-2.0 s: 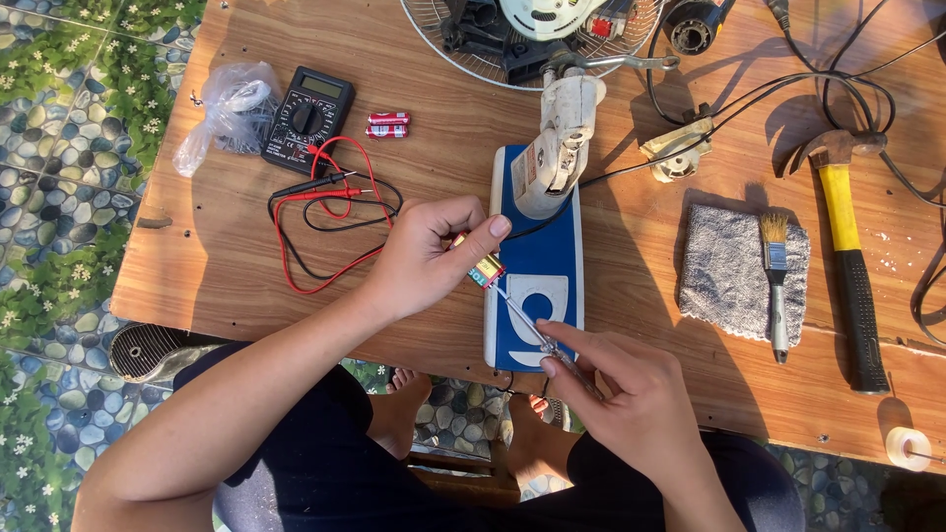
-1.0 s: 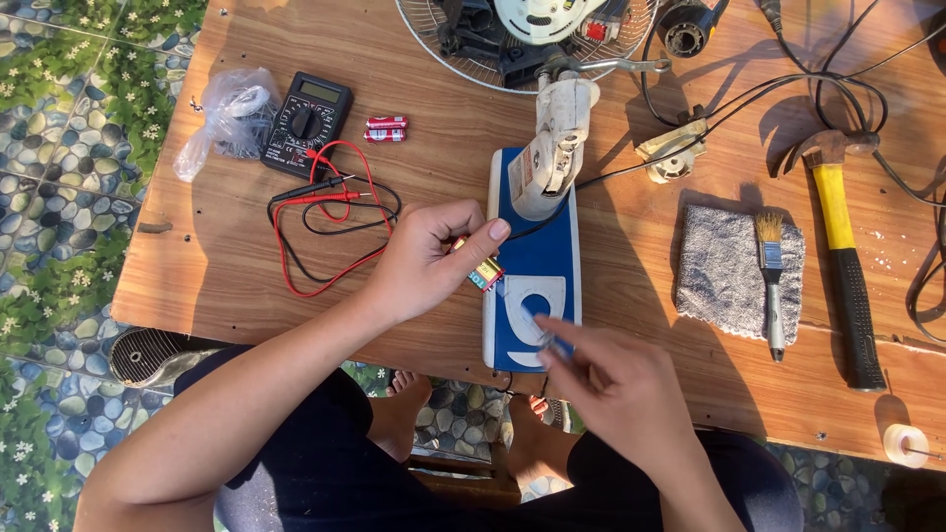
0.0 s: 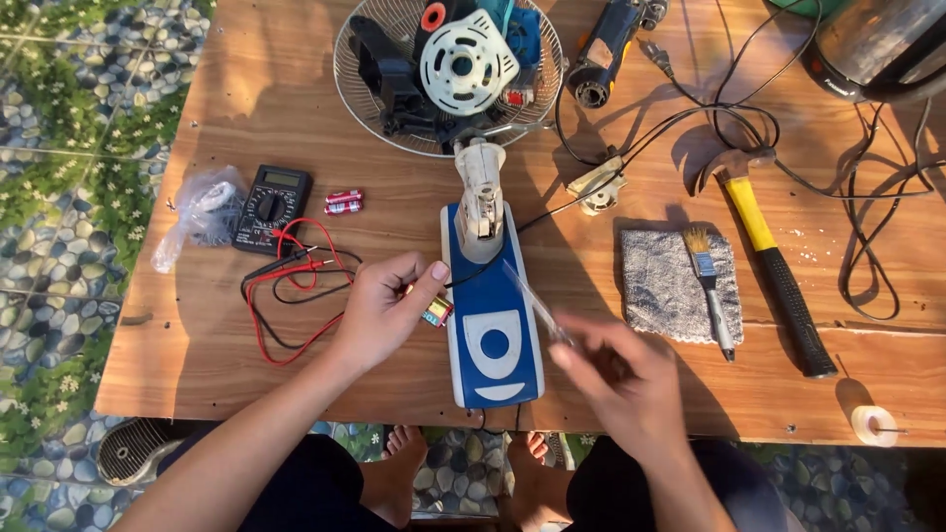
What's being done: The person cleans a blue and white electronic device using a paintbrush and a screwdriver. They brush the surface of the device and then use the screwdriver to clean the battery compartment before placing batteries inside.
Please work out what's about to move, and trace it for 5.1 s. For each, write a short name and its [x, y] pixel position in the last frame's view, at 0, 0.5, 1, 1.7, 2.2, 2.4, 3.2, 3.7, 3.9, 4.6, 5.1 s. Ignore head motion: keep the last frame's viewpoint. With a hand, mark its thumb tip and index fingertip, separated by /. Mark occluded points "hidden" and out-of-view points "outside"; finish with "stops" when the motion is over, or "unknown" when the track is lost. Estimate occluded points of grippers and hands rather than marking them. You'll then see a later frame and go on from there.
9-volt battery: [436, 309] [438, 317] [423, 295] [411, 251] [513, 334] [510, 344] [492, 299] [493, 304] [493, 304] [493, 304] [489, 315]
clear-handled tester screwdriver: [542, 312] [532, 369] [684, 256] [609, 276] stops
left hand: [443, 269]/[422, 305] [445, 272]/[426, 306] [423, 260]/[424, 284] [405, 252]/[404, 230] [495, 350]/[502, 317] [498, 357]/[506, 332] [473, 308]/[479, 292] [389, 261]/[389, 250] [397, 326]/[398, 311] [341, 370]/[370, 319] [495, 343]/[483, 311]
right hand: [545, 397]/[532, 367] [528, 395]/[516, 373] [680, 310]/[691, 305] [614, 286]/[642, 258] [523, 353]/[526, 319] [522, 352]/[521, 327] [502, 307]/[500, 287] [636, 339]/[611, 343] [587, 350]/[573, 357] [709, 421]/[653, 328] [571, 394]/[513, 325]

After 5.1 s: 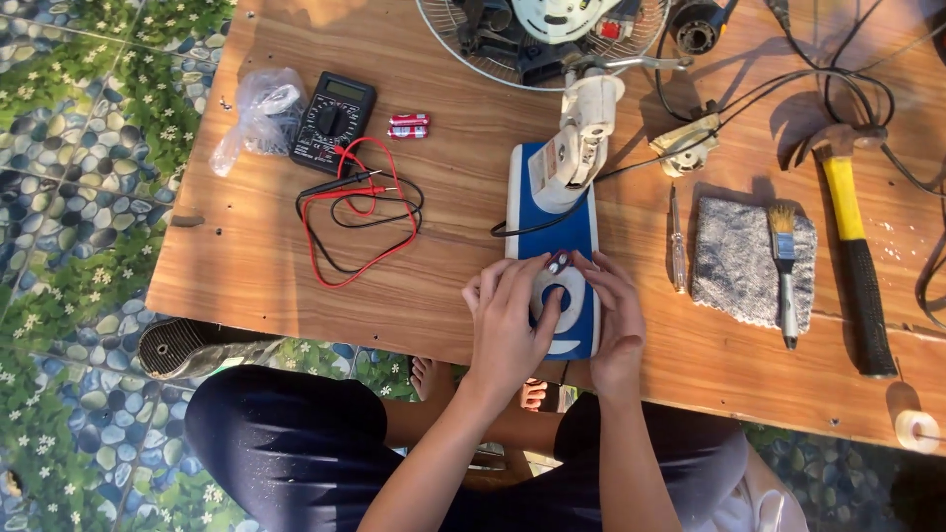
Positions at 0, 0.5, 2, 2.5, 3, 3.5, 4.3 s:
9-volt battery: [557, 263] hidden [443, 137] stops
left hand: [559, 292]/[553, 258] [488, 243]/[486, 241] [435, 145]/[442, 129] [416, 141]/[433, 105] [432, 399]/[439, 394] [538, 322]/[520, 275] [544, 335]/[523, 281]
right hand: [642, 353]/[578, 277] [649, 337]/[598, 277] [625, 299]/[598, 274] [625, 297]/[600, 275] [603, 298]/[599, 263] [559, 314]/[562, 295] [554, 332]/[568, 289]

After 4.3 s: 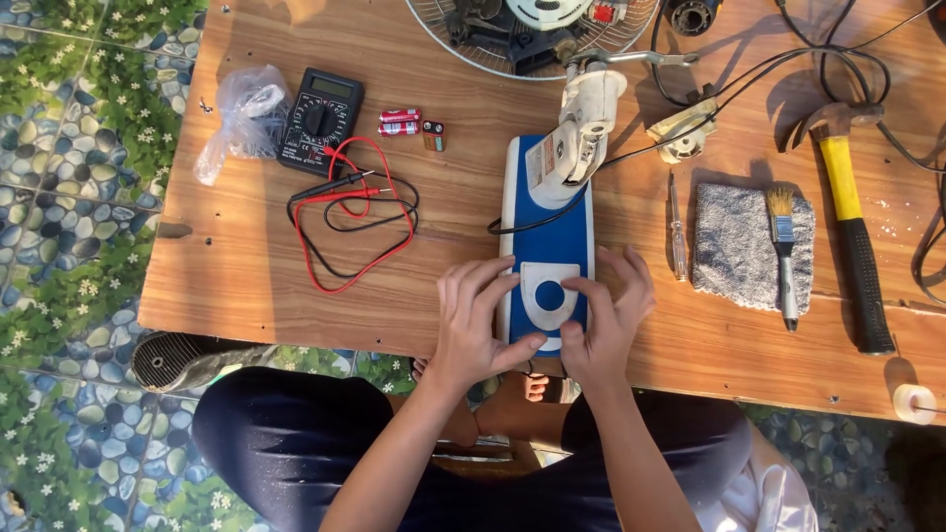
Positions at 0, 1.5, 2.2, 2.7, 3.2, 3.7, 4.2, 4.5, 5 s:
left hand: [550, 335]/[525, 281] [551, 343]/[533, 282] [560, 340]/[544, 309] [558, 342]/[545, 292] [559, 342]/[547, 290] [557, 328]/[550, 304] [557, 327]/[548, 289] [555, 328]/[541, 285] [556, 339]/[535, 281]
right hand: [561, 332]/[571, 286] [559, 347]/[559, 302] [581, 366]/[593, 307] [583, 362]/[567, 307] [577, 348]/[569, 300] [574, 329]/[573, 299] [565, 314]/[560, 303] [577, 309]/[561, 299] [580, 319]/[566, 294]

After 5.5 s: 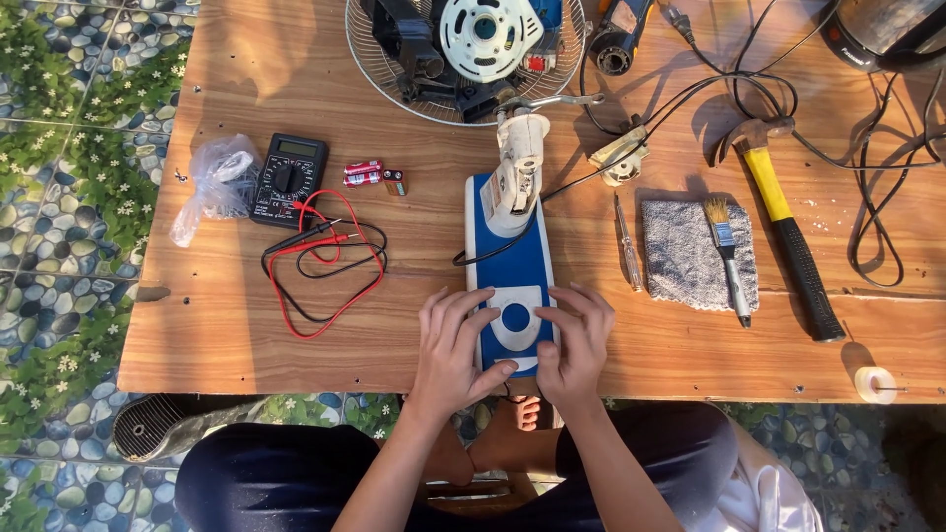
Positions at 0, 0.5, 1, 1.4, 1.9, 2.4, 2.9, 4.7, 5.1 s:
small paintbrush: [727, 259] [727, 259] [727, 259] [727, 259] [749, 266] [665, 306] [708, 307] [714, 263] [714, 263]
blue and white fan base: [508, 262] [508, 262] [508, 262] [508, 262] [508, 262] [508, 262] [508, 262] hidden outside
left hand: [522, 367]/[503, 312] [520, 368]/[502, 309] [529, 366]/[511, 316] [528, 363]/[514, 310] [514, 351]/[506, 307] [483, 341]/[492, 296] [482, 341]/[488, 294] [490, 314]/[478, 272] [485, 313]/[472, 277]
right hand: [543, 346]/[534, 318] [532, 338]/[532, 315] [520, 327]/[527, 310] [539, 325]/[536, 305] [763, 297]/[778, 294] [633, 305]/[644, 301] [730, 323]/[721, 309] unknown

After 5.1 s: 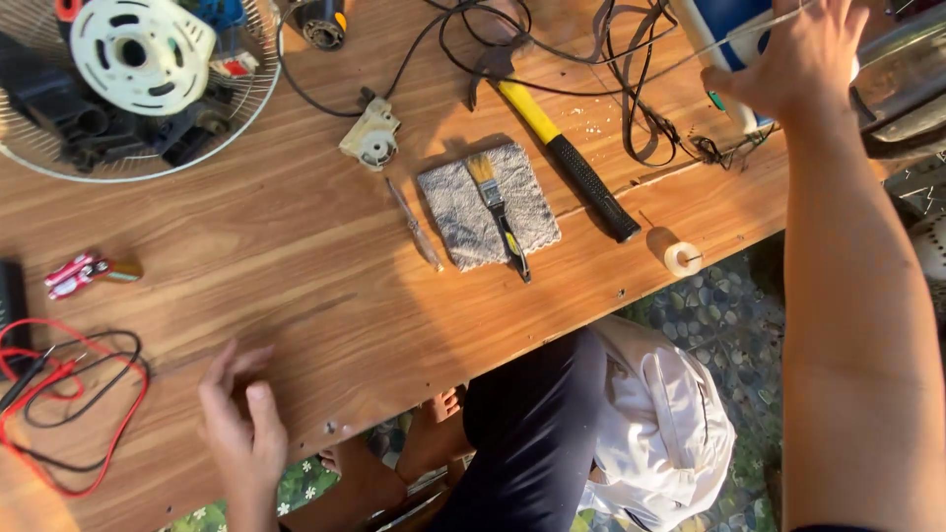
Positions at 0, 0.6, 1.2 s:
blue and white fan base: [739, 44] [757, 75] hidden
left hand: [253, 381]/[230, 344] [316, 369]/[256, 331] [297, 362]/[242, 328]
right hand: [709, 78]/outside [717, 104]/[772, 73] [349, 212]/[373, 178]

